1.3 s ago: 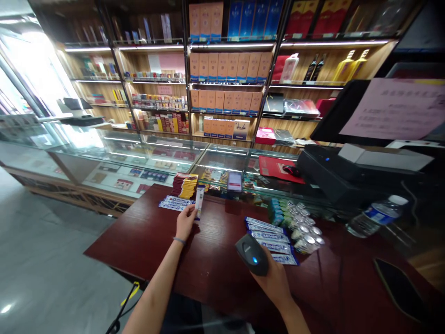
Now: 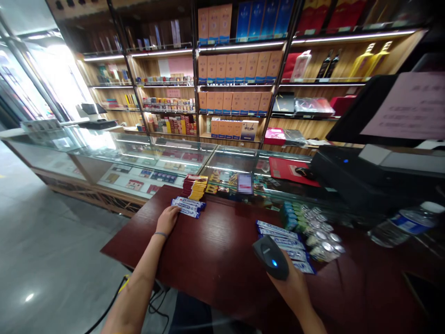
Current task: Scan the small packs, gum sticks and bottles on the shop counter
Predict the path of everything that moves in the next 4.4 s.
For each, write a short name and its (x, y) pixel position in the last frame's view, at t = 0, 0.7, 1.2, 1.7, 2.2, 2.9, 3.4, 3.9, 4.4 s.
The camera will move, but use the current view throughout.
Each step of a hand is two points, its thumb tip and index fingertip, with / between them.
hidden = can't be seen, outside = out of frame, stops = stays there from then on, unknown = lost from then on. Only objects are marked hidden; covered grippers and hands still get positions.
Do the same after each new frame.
dark grey barcode scanner: (271, 258) (322, 277) (335, 285) (332, 283) (297, 264) (265, 260) (269, 258) (269, 258) (277, 259)
blue and white gum stick: (298, 266) (298, 266) (300, 268) (298, 275) (234, 220) (226, 215) (194, 204) (186, 214) (187, 213)
left hand: (178, 212)/(182, 209) (253, 236)/(257, 229) (284, 268)/(286, 261) (276, 267)/(274, 269) (228, 228)/(230, 224) (219, 223)/(221, 220) (193, 208)/(193, 206) (178, 214)/(182, 213) (179, 215)/(183, 209)
right hand: (270, 266)/(272, 248) (319, 287)/(320, 273) (333, 296)/(335, 278) (329, 294)/(333, 279) (295, 274)/(299, 260) (267, 270)/(267, 252) (269, 269)/(270, 249) (269, 267)/(271, 246) (276, 268)/(277, 251)

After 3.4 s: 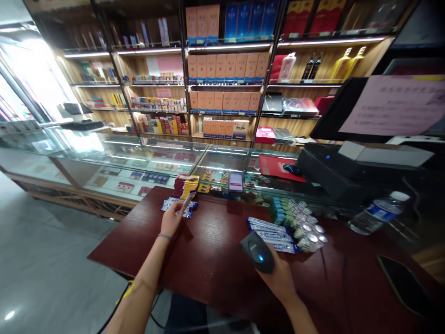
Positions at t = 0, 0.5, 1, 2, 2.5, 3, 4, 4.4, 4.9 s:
dark grey barcode scanner: (258, 252) (259, 252) (266, 252) (319, 274) (308, 266) (262, 245) (256, 248) stops
blue and white gum stick: (185, 204) (178, 215) (179, 214) (175, 213) (175, 213) (175, 213) hidden hidden hidden
blue and white gum stick: hidden hidden (278, 246) (281, 248) (255, 226) (208, 212) (181, 201) (178, 211) (179, 211)
left hand: (185, 208)/(184, 206) (170, 215)/(173, 214) (171, 216)/(175, 210) (271, 252)/(274, 244) (247, 227)/(249, 226) (207, 217)/(206, 211) (182, 206)/(181, 203) (171, 211)/(175, 210) (171, 213)/(177, 206)
right hand: (258, 262)/(259, 243) (259, 261)/(260, 240) (265, 261)/(266, 245) (316, 282)/(317, 264) (305, 275)/(309, 259) (263, 256)/(264, 238) (254, 257)/(255, 239) (255, 256)/(257, 238) (257, 257)/(259, 239)

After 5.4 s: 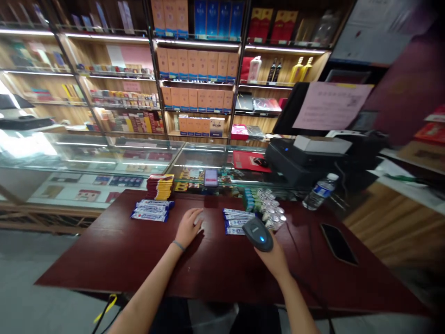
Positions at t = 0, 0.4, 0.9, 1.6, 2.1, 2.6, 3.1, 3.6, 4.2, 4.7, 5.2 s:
dark grey barcode scanner: (258, 235) (277, 242) (277, 243) (235, 232) (227, 237) (229, 237) (231, 235) (237, 234) (271, 237) (276, 240) (270, 239)
blue and white gum stick: (238, 231) (247, 232) (248, 234) (186, 211) (185, 210) (161, 199) (154, 208) (156, 209) hidden hidden hidden
blue and white gum stick: hidden hidden hidden hidden hidden hidden hidden hidden (241, 213) (244, 215) (233, 203)
left hand: (201, 219)/(204, 210) (239, 234)/(242, 227) (240, 235)/(240, 234) (183, 214)/(185, 213) (181, 214)/(184, 213) (159, 209)/(160, 206) (144, 214)/(149, 210) (151, 213)/(155, 205) (226, 218)/(230, 211) (238, 218)/(239, 210) (225, 209)/(228, 208)
right hand: (255, 243)/(258, 230) (275, 251)/(277, 237) (276, 253)/(278, 240) (236, 241)/(237, 224) (229, 247)/(227, 232) (230, 245)/(230, 228) (231, 243)/(231, 227) (237, 242)/(237, 226) (270, 246)/(271, 229) (276, 250)/(276, 236) (269, 246)/(271, 231)

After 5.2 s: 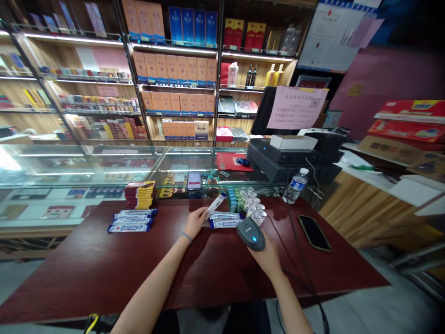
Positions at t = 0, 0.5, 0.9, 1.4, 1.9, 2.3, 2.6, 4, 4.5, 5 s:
dark grey barcode scanner: (251, 236) (218, 237) (212, 243) (214, 240) (214, 238) (214, 237) (214, 236) (262, 241) (259, 239) (230, 236)
blue and white gum stick: (216, 204) (170, 217) (169, 216) (137, 212) (130, 226) (131, 226) (129, 227) (129, 226) hidden hidden
blue and white gum stick: hidden hidden hidden hidden hidden hidden (223, 227) (230, 225) (228, 220) (176, 213)
left hand: (208, 211)/(211, 210) (168, 221)/(170, 217) (165, 221)/(170, 217) (135, 219)/(137, 215) (115, 235)/(123, 228) (116, 236)/(125, 230) (114, 236)/(123, 230) (222, 230)/(227, 223) (218, 225)/(222, 220) (173, 221)/(175, 217)
right hand: (250, 243)/(252, 228) (220, 246)/(220, 228) (213, 252)/(212, 240) (214, 248)/(213, 233) (214, 245)/(215, 227) (214, 244)/(215, 228) (214, 245)/(215, 228) (261, 249)/(261, 237) (259, 248)/(260, 236) (229, 245)/(230, 229)

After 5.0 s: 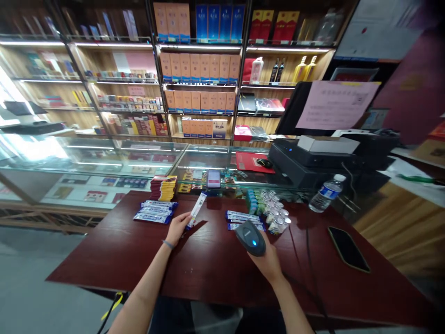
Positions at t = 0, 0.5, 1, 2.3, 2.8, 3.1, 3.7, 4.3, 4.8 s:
dark grey barcode scanner: (251, 238) (235, 241) (236, 240) (247, 237) (273, 242) (281, 245) (277, 244) (245, 242) (240, 244)
blue and white gum stick: (197, 209) (194, 209) (170, 198) (161, 209) hidden hidden hidden hidden hidden
blue and white gum stick: hidden hidden hidden hidden (245, 227) (249, 227) (247, 227) (196, 211) (196, 210)
left hand: (193, 216)/(195, 212) (189, 215)/(192, 212) (171, 207)/(171, 204) (166, 207)/(170, 202) (225, 220)/(228, 215) (238, 230)/(242, 224) (233, 227)/(238, 227) (191, 218)/(193, 216) (190, 217)/(194, 217)
right hand: (250, 247)/(251, 232) (235, 250)/(234, 235) (237, 249)/(236, 230) (246, 245)/(247, 230) (273, 251)/(273, 238) (280, 255)/(280, 242) (277, 253)/(277, 241) (247, 250)/(247, 233) (242, 253)/(240, 238)

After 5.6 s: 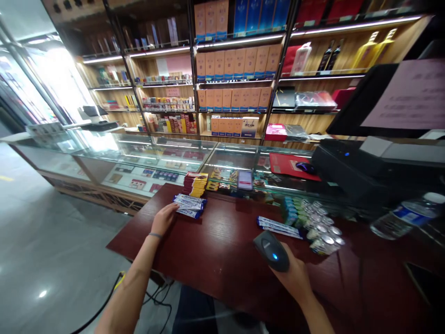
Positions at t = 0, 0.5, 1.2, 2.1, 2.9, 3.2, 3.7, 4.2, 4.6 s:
dark grey barcode scanner: (272, 251) (271, 250) (289, 255) (313, 266) (287, 252) (266, 249) (258, 251) (253, 252) (254, 252)
blue and white gum stick: (280, 225) (280, 225) (280, 225) (283, 228) (228, 214) (223, 213) (216, 206) stops
left hand: (176, 211)/(180, 207) (176, 212)/(181, 208) (231, 217)/(236, 211) (270, 227)/(275, 226) (222, 217)/(222, 214) (217, 217)/(218, 214) (214, 217)/(214, 208) (214, 219)/(216, 209) (211, 216)/(211, 206)
right hand: (272, 260)/(271, 244) (272, 257)/(272, 241) (289, 263)/(290, 249) (314, 276)/(315, 260) (287, 262)/(288, 247) (266, 259)/(267, 241) (259, 261)/(258, 243) (257, 264)/(254, 250) (256, 262)/(255, 245)

